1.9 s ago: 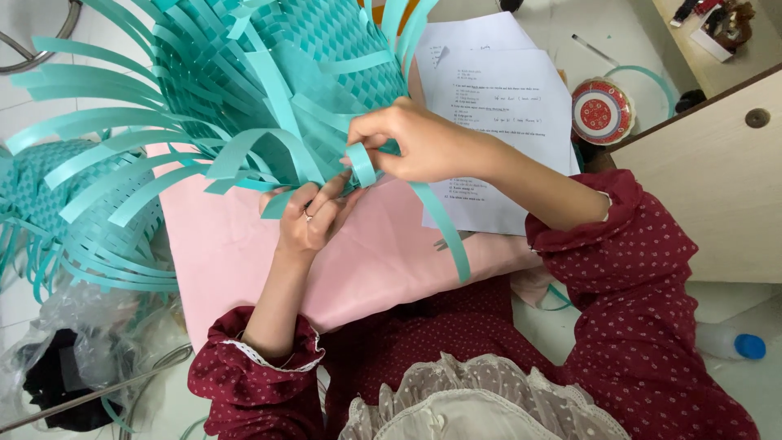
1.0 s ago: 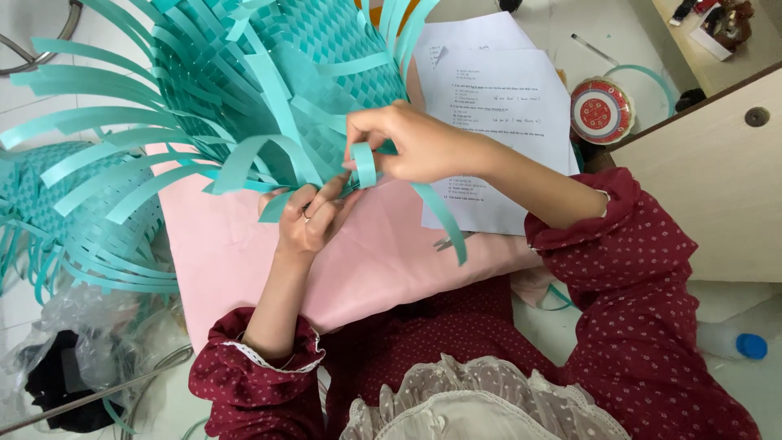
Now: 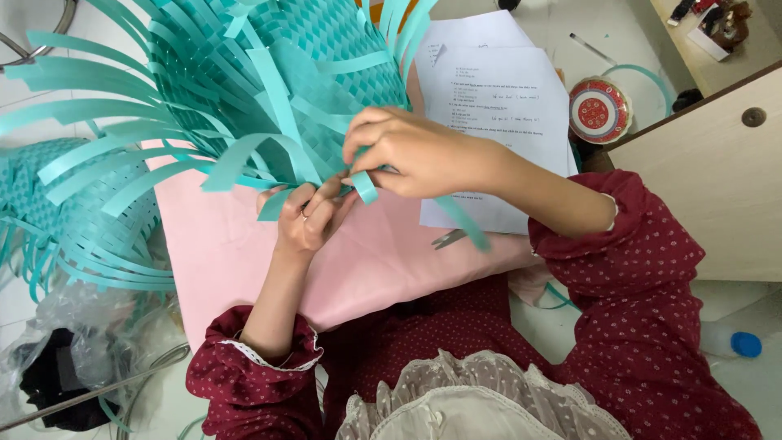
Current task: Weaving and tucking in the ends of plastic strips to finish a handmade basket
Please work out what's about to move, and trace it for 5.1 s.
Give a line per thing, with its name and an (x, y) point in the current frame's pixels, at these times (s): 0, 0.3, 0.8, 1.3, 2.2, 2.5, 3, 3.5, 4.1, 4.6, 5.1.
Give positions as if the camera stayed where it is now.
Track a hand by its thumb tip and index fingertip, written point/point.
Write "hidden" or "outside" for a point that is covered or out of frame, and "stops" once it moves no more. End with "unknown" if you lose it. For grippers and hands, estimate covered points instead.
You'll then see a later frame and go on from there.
left hand: (355, 187)/(339, 204) (355, 189)/(336, 204) (354, 190)/(338, 204) (357, 188)/(339, 203) (356, 192)/(340, 200) (356, 194)/(341, 198) (354, 194)/(318, 224) (278, 199)/(188, 190) (278, 192)/(162, 198) (190, 194)/(126, 204) (189, 196)/(127, 201)
right hand: (367, 172)/(356, 179) (361, 166)/(348, 175) (364, 171)/(344, 174) (367, 186)/(347, 172) (355, 185)/(362, 177) (356, 195)/(359, 171) (391, 157)/(362, 142) (404, 163)/(408, 121) (381, 169)/(395, 135) (397, 154)/(413, 125) (441, 107)/(430, 97)

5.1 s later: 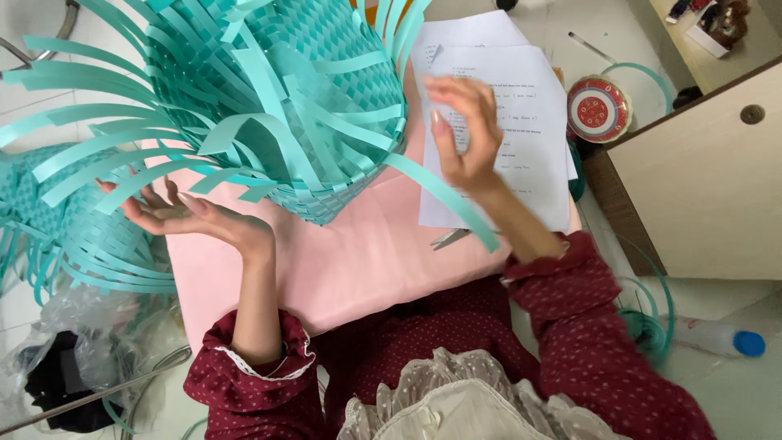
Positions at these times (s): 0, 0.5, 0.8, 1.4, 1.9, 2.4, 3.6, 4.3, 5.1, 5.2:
left hand: (187, 200)/(126, 205) (194, 200)/(135, 202) (198, 200)/(137, 198) (327, 254)/(302, 269) (366, 185)/(366, 168) (385, 179)/(371, 170) (360, 170)/(363, 166) (378, 186)/(365, 143) (87, 210)/(40, 192) (92, 204)/(84, 158)
right hand: (434, 110)/(424, 100) (363, 144)/(357, 155) (330, 153)/(323, 106) (398, 162)/(375, 177) (405, 224)/(388, 211) (397, 229)/(386, 212) (432, 263)/(427, 256) (521, 161)/(471, 162) (402, 221)/(394, 213) (391, 221)/(384, 210)

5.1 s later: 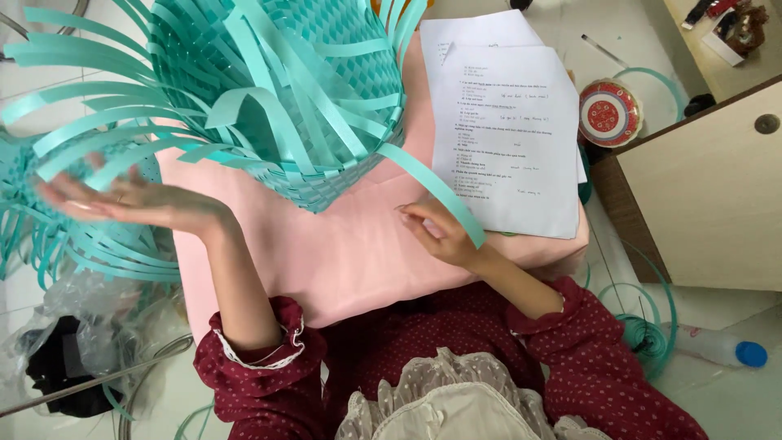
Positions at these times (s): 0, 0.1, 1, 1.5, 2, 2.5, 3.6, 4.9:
teal woven plastic basket: (277, 83) (277, 83) (279, 70) (280, 69) (284, 70) (284, 66) (283, 66) (280, 75)
left hand: (96, 196)/(50, 176) (101, 190)/(94, 144) (357, 168)/(343, 152) (359, 166)/(332, 165) (362, 165)/(335, 161) (382, 172)/(369, 153) (377, 154)/(388, 145) (399, 148)/(388, 144)
right hand: (409, 219)/(401, 210) (398, 218)/(391, 207) (362, 117)/(358, 118) (333, 104)/(354, 82) (425, 139)/(413, 115) (442, 218)/(424, 198) (419, 240)/(413, 176) (409, 157)/(412, 143)

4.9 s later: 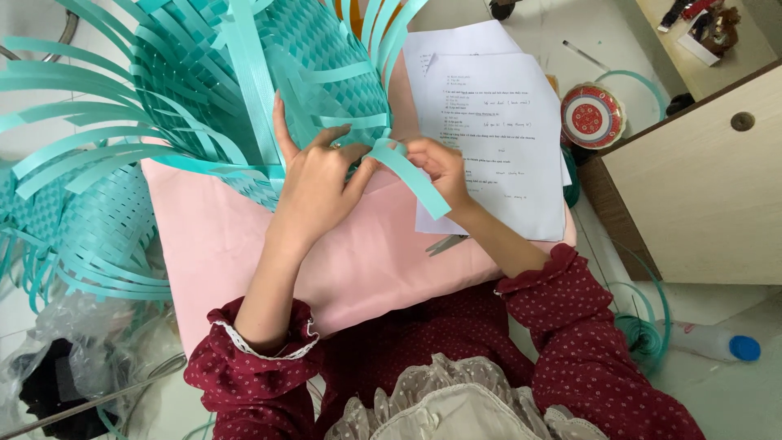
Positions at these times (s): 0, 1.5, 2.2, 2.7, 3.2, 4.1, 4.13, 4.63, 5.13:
right hand: (392, 165)/(395, 152) (380, 163)/(385, 158) (388, 152)/(390, 165) (390, 151)/(392, 160) (375, 171)/(387, 154) (370, 178)/(379, 178) (368, 180)/(379, 176) (379, 181)/(389, 187) (378, 194)/(385, 195)

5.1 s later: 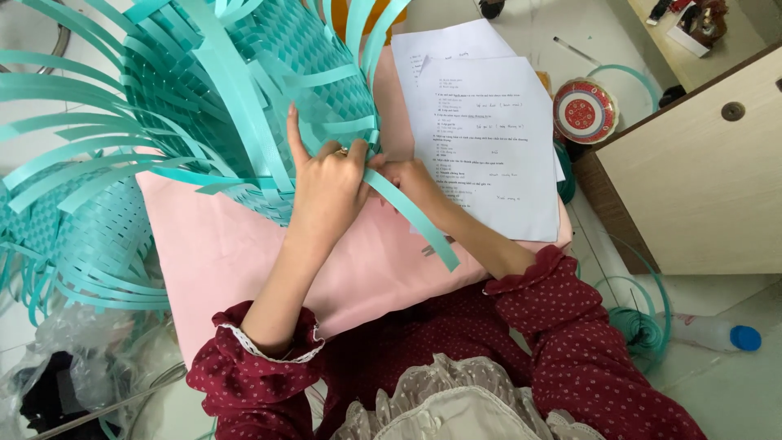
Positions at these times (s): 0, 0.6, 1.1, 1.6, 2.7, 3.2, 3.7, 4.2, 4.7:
left hand: (383, 156)/(361, 157) (368, 174)/(356, 135) unknown
right hand: (372, 196)/(379, 197) (374, 190)/(378, 195) (361, 195)/(371, 188) (344, 221)/(340, 192) (318, 197)/(312, 159) (355, 141)/(320, 148) (289, 196)/(283, 143) (293, 193)/(291, 131) (300, 143)/(307, 129)

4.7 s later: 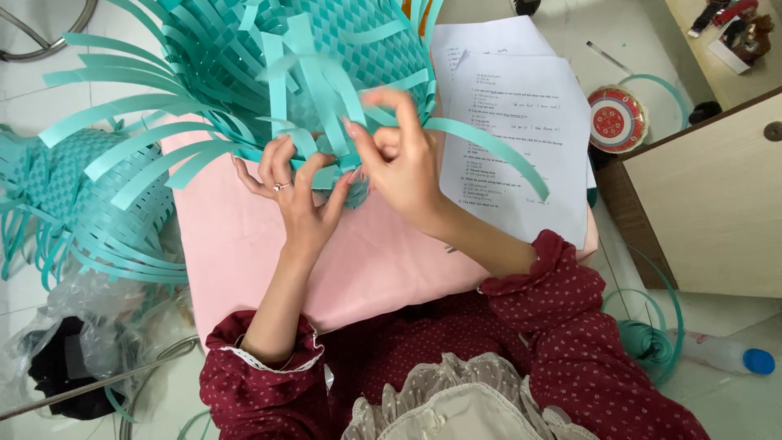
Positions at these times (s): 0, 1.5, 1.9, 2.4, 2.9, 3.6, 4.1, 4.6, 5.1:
left hand: (351, 168)/(329, 160) (362, 171)/(334, 159) (361, 164)/(330, 157) (349, 186)/(330, 152) (351, 180)/(332, 158) (335, 189)/(334, 153) (329, 179)/(335, 153) stops
right hand: (354, 127)/(363, 113) (360, 202)/(365, 192) (368, 193)/(368, 182) (377, 182)/(374, 183) (364, 183)/(362, 181) (359, 180)/(367, 165) (368, 176)/(380, 169) (353, 176)/(365, 179) (357, 151)/(365, 161)

